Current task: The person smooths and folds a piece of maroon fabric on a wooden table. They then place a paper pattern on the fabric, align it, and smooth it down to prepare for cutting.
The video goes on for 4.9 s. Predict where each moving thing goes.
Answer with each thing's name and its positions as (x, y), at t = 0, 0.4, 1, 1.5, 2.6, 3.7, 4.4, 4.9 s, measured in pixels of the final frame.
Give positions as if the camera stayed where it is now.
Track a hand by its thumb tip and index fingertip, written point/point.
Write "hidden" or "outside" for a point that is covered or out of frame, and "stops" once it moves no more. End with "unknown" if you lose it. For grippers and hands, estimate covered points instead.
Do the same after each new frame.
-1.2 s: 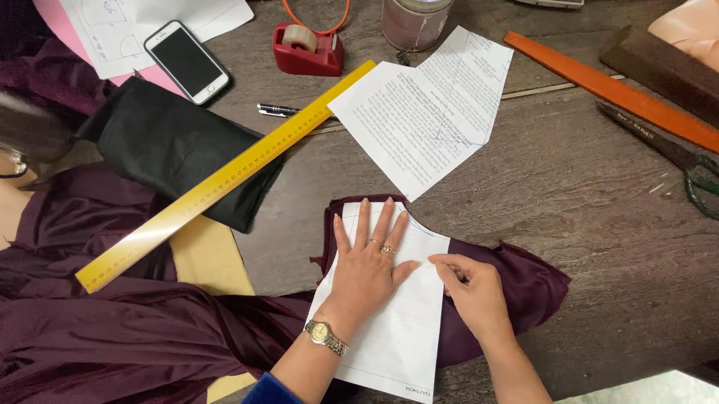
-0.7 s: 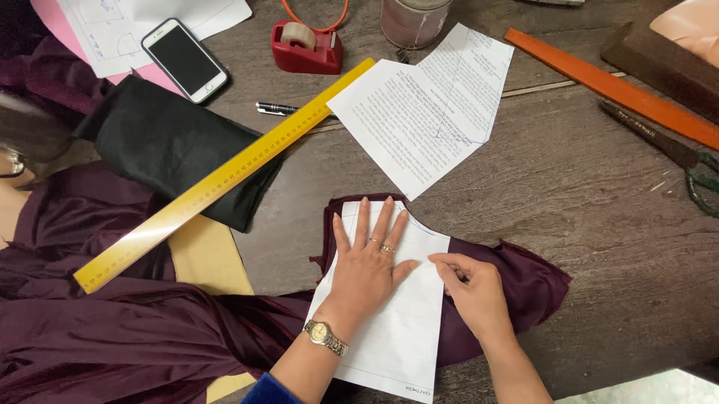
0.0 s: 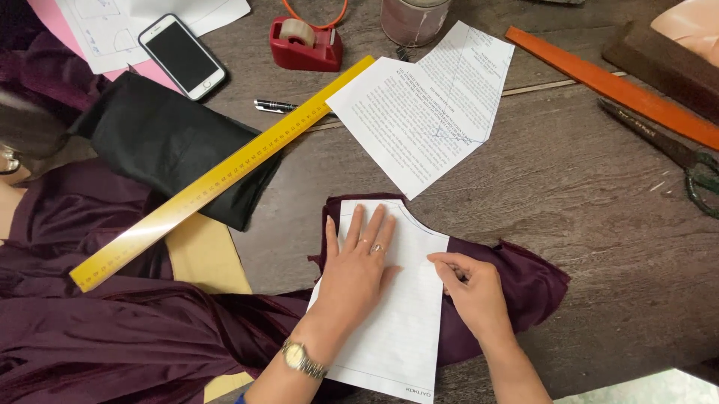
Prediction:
white paper bodice pattern with drawn outline: (384, 299) (384, 299) (384, 299) (384, 299) (390, 302) (426, 280) (534, 187) (535, 189)
left hand: (398, 265)/(392, 218) (353, 300)/(347, 265) (344, 309)/(331, 274) (344, 312)/(331, 277) (355, 289)/(337, 273) (366, 303)/(333, 268) (418, 338)/(413, 285) (427, 332)/(415, 282)
right hand: (438, 265)/(427, 260) (437, 266)/(426, 262) (436, 269)/(425, 263) (437, 274)/(425, 269) (446, 290)/(433, 280) (486, 255)/(474, 249) (589, 179)/(580, 173) (592, 180)/(579, 175)

